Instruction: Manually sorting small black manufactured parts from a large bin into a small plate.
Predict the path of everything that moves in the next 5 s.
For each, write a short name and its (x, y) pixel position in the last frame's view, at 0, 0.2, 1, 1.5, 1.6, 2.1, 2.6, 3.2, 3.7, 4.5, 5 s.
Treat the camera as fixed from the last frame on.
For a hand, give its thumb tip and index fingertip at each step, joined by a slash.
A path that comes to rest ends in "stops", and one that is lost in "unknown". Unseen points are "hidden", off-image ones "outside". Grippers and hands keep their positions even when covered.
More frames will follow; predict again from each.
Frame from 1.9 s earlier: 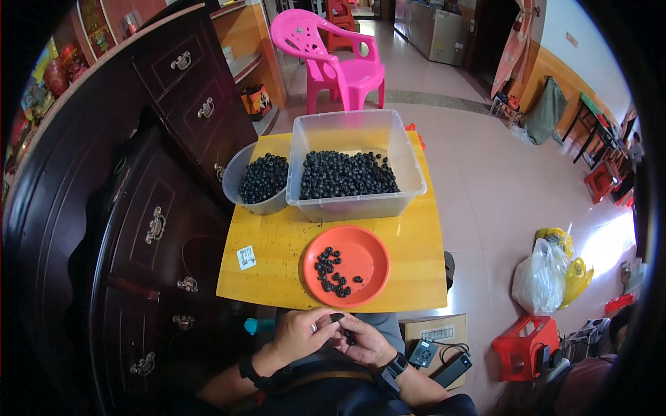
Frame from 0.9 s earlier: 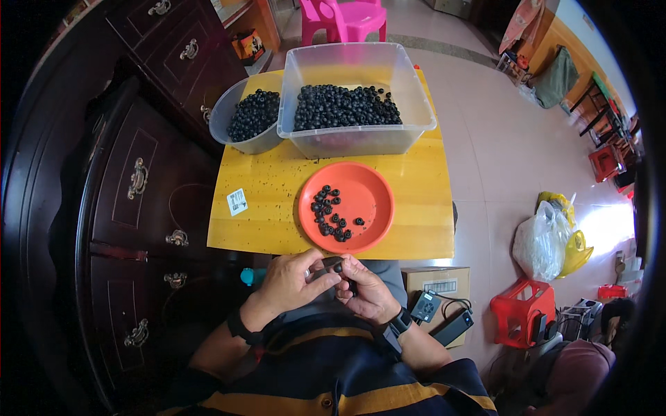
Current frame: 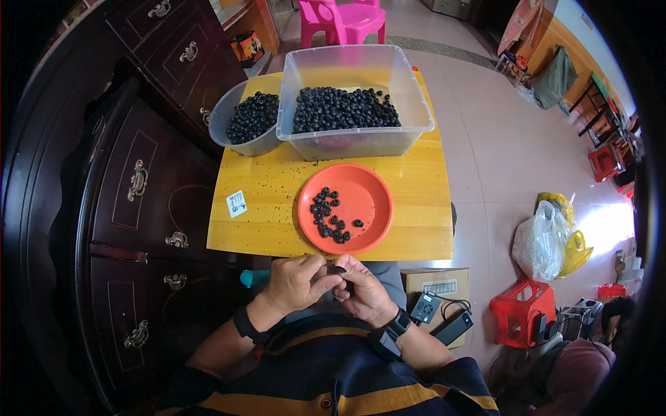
small metal knife: (329, 270) (321, 268) (327, 270) (226, 171) (241, 185) (331, 292) (315, 278) (312, 288) (294, 314) (299, 305) (298, 290)
small black ring part: hidden hidden hidden hidden hidden hidden (325, 274) (326, 282) (309, 312) (318, 292) (311, 290)
left hand: (343, 280)/(320, 272) (342, 275)/(318, 264) (339, 276)/(324, 268) (253, 175)/(242, 160) (261, 187)/(251, 171) (326, 296)/(332, 284) (326, 281)/(327, 273) (326, 288)/(329, 276) (310, 314)/(310, 305) (310, 303)/(304, 298) (303, 298)/(300, 298)
right hand: (342, 263)/(341, 265) (345, 260)/(342, 262) (339, 266)/(339, 266) (339, 268)/(328, 270) (338, 267)/(325, 269) (329, 262)/(312, 269) (331, 264)/(317, 263) (336, 275)/(331, 278) (318, 302)/(312, 305) (328, 291)/(324, 288) (322, 289)/(317, 285)

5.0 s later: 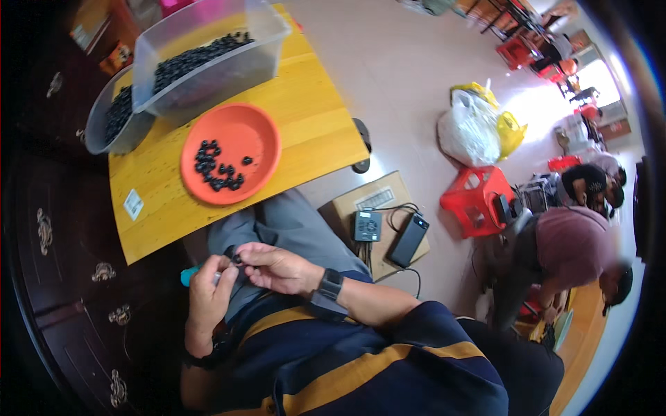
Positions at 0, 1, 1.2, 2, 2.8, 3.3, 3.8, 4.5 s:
small metal knife: (223, 264) (245, 240) (245, 242) (247, 247) (244, 249) (241, 250) (245, 258) (236, 259)
small black ring part: (236, 258) (257, 251) (256, 253) (255, 257) (256, 258) (254, 258) (258, 249) (247, 256)
left hand: (231, 271)/(229, 271) (254, 249)/(245, 261) (254, 251)/(247, 261) (253, 255)/(248, 266) (250, 258)/(249, 264) (247, 258)/(244, 267) (265, 262)/(249, 263) (254, 264)/(237, 263)
right hand: (247, 252)/(241, 251) (265, 243)/(261, 244) (263, 245)/(259, 246) (260, 248)/(260, 250) (262, 248)/(259, 250) (260, 247)/(259, 248) (269, 245)/(261, 243) (254, 248)/(248, 247)

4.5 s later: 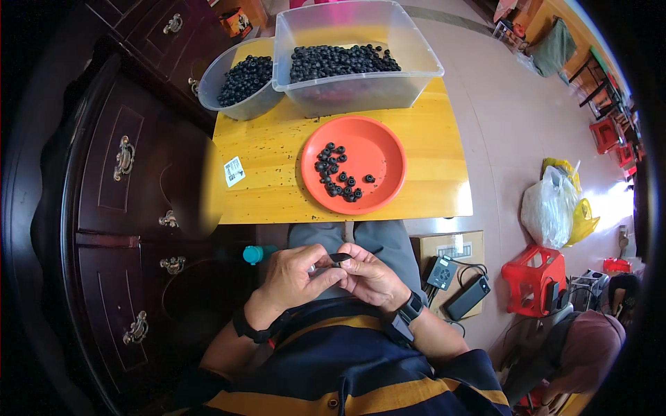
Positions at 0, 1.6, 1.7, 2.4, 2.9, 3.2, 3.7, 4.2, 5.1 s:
small metal knife: (327, 262) (331, 262) (331, 262) (290, 227) (289, 222) (315, 255) (307, 275) (305, 260) (306, 257)
left hand: (343, 273)/(325, 266) (343, 273)/(317, 269) (343, 273)/(318, 269) (287, 233)/(274, 225) (298, 231)/(291, 221) (326, 262)/(318, 253) (329, 283)/(324, 278) (325, 271)/(309, 268) (320, 267)/(312, 268)
right hand: (347, 259)/(341, 255) (348, 256)/(344, 252) (348, 256)/(344, 253) (340, 259)/(329, 254) (343, 256)/(328, 261) (338, 253)/(325, 259) (328, 273)/(314, 272) (328, 258)/(324, 261) (335, 258)/(330, 260)

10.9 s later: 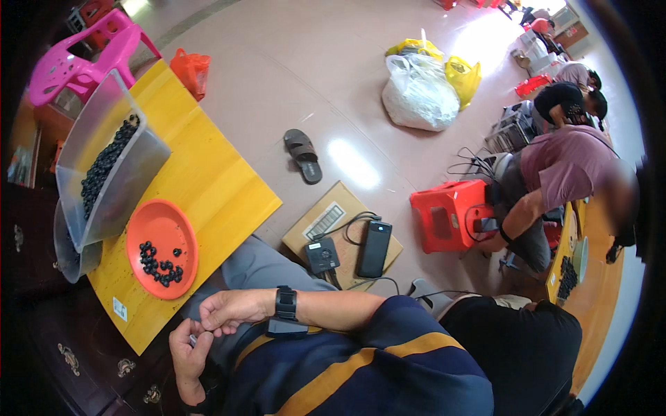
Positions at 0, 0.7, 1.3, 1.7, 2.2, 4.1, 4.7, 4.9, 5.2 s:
small metal knife: (194, 336) (198, 337) (191, 315) (193, 314) (192, 316) (187, 323) (187, 322) (187, 322) (174, 320)
left hand: (208, 334)/(202, 338) (211, 338)/(203, 337) (205, 317)/(193, 312) (207, 318)/(194, 312) (206, 318)/(194, 317) (203, 318)/(193, 319) unknown
right hand: (205, 324)/(211, 326) (203, 311)/(205, 314) (204, 298)/(199, 300) stops

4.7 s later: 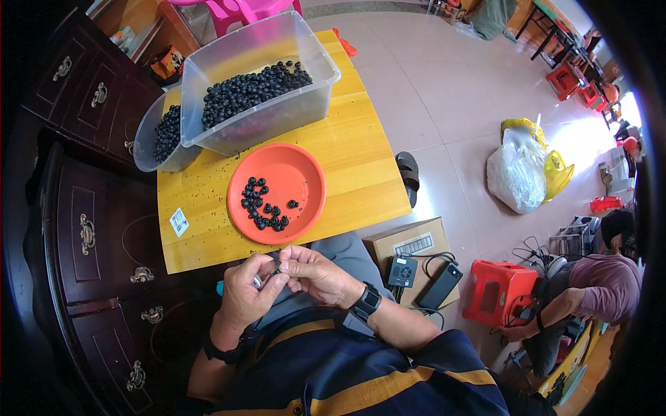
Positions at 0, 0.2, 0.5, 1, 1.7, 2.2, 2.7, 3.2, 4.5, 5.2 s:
small metal knife: (265, 270) (265, 270) (250, 262) (143, 169) (239, 219) (236, 218) (234, 220) (235, 224) (240, 258) (280, 283)
handful of small black ring parts: (277, 220) (277, 220) (277, 220) (277, 220) (274, 230) hidden hidden hidden (347, 254) (307, 291)
right hand: (285, 262)/(284, 265) (285, 262)/(283, 264) (284, 269)/(279, 269) (288, 240)/(287, 222) (272, 245)/(270, 224) (270, 241)/(277, 231) (266, 218)/(274, 209) (262, 198)/(270, 196) (353, 221)/(340, 231) (296, 266)/(281, 273)

